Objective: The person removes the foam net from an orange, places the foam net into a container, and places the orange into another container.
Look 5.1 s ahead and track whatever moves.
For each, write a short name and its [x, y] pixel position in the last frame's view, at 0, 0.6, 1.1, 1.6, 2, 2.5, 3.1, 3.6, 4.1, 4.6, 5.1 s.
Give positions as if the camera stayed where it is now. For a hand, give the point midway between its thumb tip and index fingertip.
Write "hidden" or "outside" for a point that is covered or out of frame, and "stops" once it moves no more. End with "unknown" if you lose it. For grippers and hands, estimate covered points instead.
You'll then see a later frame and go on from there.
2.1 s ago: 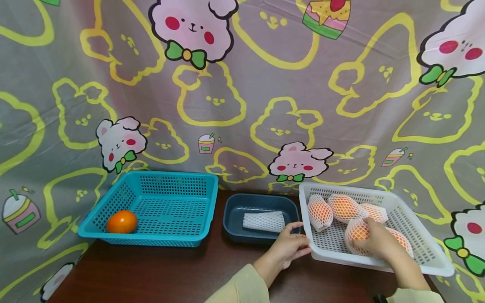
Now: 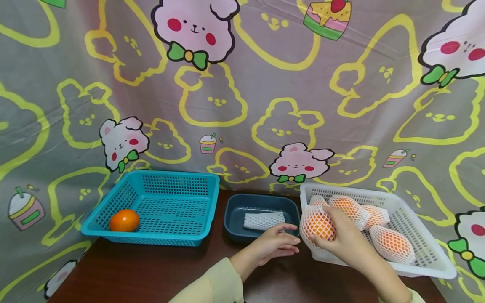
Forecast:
orange: [318, 226] [296, 240] [284, 248] [276, 256] [270, 260] [269, 262] stops
white foam net: [317, 226] [294, 242] [283, 250] [275, 258] [269, 261] stops
left hand: [298, 234] [282, 249] [273, 258] [266, 262] [259, 263] [263, 260] [267, 255] [268, 254] [265, 257] [267, 255] [268, 260]
right hand: [317, 223] [291, 237] [280, 246] [274, 251] [273, 254] [270, 254] [270, 253] [269, 255] [272, 259] [266, 259] [271, 260]

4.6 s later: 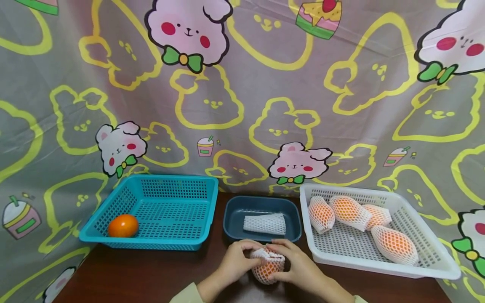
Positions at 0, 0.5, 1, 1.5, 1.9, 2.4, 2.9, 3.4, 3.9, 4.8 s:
orange: [268, 266] [267, 268] [267, 268] [267, 268] [266, 269] [265, 268] [263, 269] [261, 269] [260, 269] [254, 270]
white foam net: [268, 263] [268, 265] [268, 266] [268, 263] [268, 265] [266, 260] [266, 255] [264, 254] [265, 252] [259, 252]
left hand: [267, 258] [268, 262] [265, 263] [267, 261] [266, 263] [264, 258] [264, 262] [263, 260] [263, 258] [258, 267]

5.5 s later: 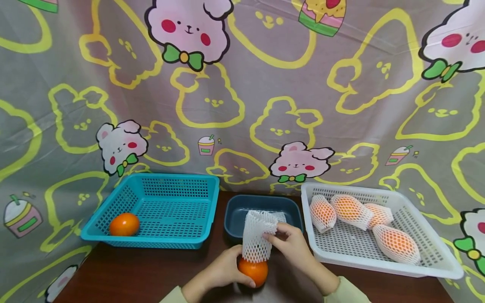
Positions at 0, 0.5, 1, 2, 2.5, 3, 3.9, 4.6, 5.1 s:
orange: [253, 270] [253, 270] [253, 270] [253, 269] [253, 269] [254, 269] [255, 270] [246, 264] [239, 262]
white foam net: [258, 235] [258, 217] [256, 205] [256, 210] [259, 221] stops
left hand: [256, 268] [257, 268] [258, 267] [257, 268] [258, 267] [259, 268] [259, 269] [250, 259] [243, 253]
right hand: [263, 233] [262, 217] [262, 208] [261, 212] [255, 227] [256, 229] [257, 224] [258, 215] [251, 215]

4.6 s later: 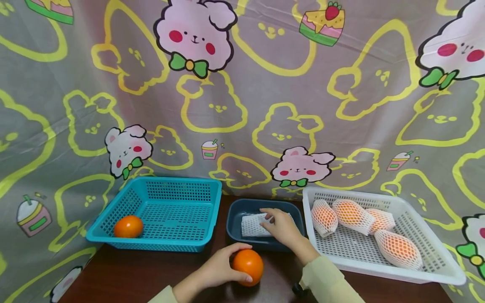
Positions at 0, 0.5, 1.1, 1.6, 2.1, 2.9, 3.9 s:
orange: [248, 267] [240, 264] [227, 255] [216, 245] [201, 234] [174, 219] [160, 222]
left hand: [252, 262] [244, 256] [230, 246] [218, 235] [203, 225] [174, 214] [162, 216]
right hand: [260, 218] [253, 218] [233, 225] [221, 228] [213, 227] stops

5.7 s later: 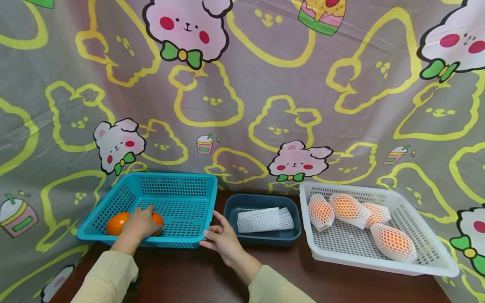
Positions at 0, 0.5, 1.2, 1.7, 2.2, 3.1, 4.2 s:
left hand: [156, 218] [158, 214] [173, 207] [191, 204] [211, 208] [249, 220] [294, 231]
right hand: [208, 221] [208, 223] [220, 215] [235, 214] [269, 211] [326, 204] [324, 211]

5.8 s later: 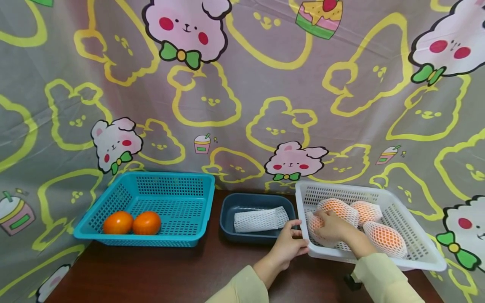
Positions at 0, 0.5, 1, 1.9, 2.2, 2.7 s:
orange wrapped in white foam net: [318, 225] [318, 225] [321, 224] [322, 217] [316, 216] [300, 226]
left hand: [307, 233] [307, 233] [305, 233] [302, 232] [297, 233] [283, 236]
right hand: [315, 224] [315, 223] [317, 223] [317, 215] [311, 215] [294, 225]

